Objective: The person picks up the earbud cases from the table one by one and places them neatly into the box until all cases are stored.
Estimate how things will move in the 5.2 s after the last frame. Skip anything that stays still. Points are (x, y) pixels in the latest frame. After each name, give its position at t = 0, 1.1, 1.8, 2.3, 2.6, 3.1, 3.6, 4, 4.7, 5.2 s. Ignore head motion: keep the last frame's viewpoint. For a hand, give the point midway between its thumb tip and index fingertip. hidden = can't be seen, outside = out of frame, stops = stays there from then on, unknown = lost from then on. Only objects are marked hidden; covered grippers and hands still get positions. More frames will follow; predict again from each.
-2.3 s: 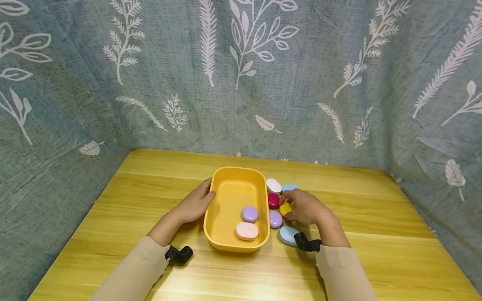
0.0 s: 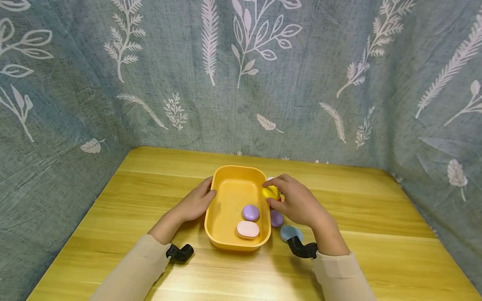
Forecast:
round yellow earbud case: (270, 193) (250, 202) (239, 211) (233, 217) (230, 220) (227, 224) (226, 228) stops
right hand: (269, 192) (250, 202) (239, 211) (233, 216) (231, 218) (229, 221) (228, 224) (228, 225) (230, 222) (232, 216)

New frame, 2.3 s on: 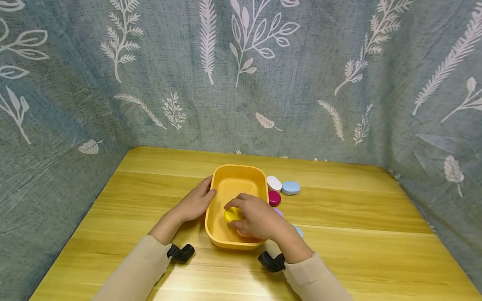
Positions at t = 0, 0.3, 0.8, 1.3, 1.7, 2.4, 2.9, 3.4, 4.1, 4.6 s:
round yellow earbud case: (233, 216) (230, 218) (227, 223) (226, 227) stops
right hand: (233, 214) (231, 217) (229, 220) (228, 223) (228, 224) (230, 221) (232, 215) (240, 206) (255, 193) (265, 188)

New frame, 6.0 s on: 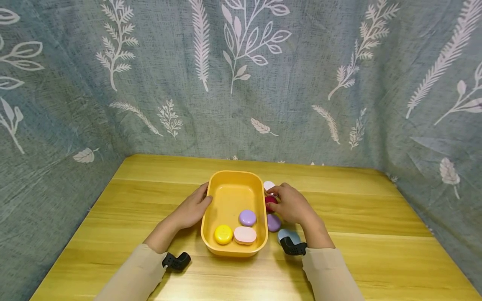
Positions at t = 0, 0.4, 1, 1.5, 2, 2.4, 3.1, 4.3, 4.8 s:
round magenta earbud case: (271, 203) (271, 202) (271, 202) (271, 203) (271, 203) (273, 201) (273, 196) (263, 196) (253, 198)
right hand: (272, 197) (271, 199) (270, 200) (270, 202) (271, 201) (273, 199) (274, 194) (265, 193) (254, 196)

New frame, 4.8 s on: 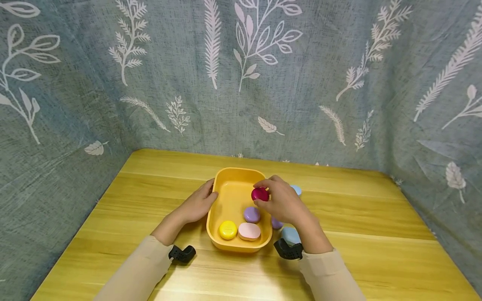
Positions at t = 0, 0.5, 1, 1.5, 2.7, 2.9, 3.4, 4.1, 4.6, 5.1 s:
round magenta earbud case: (260, 196) (252, 199) (246, 203) (241, 207) (234, 212) stops
right hand: (260, 194) (252, 198) (247, 203) (242, 207) (236, 211) (236, 211) (236, 211) (235, 210) (236, 208) (243, 203)

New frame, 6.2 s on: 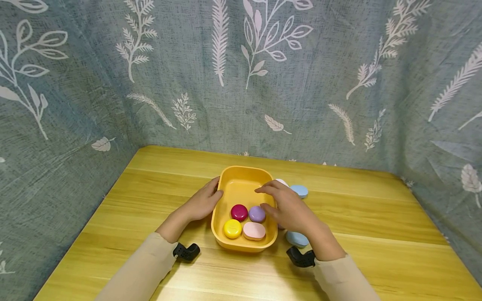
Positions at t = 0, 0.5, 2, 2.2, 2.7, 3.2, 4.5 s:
round lavender earbud case: (284, 218) (284, 218) (284, 218) (284, 218) (282, 219) (282, 218) (285, 207)
right hand: (263, 198) (273, 197) (284, 213) (283, 214) (281, 217) (281, 216) (286, 204)

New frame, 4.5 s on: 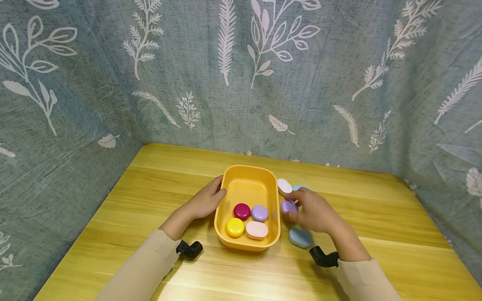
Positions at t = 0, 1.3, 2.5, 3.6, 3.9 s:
round lavender earbud case: (289, 207) (283, 196) (265, 192) (262, 196) (262, 197)
right hand: (290, 204) (283, 194) (266, 190) (262, 194) (261, 195)

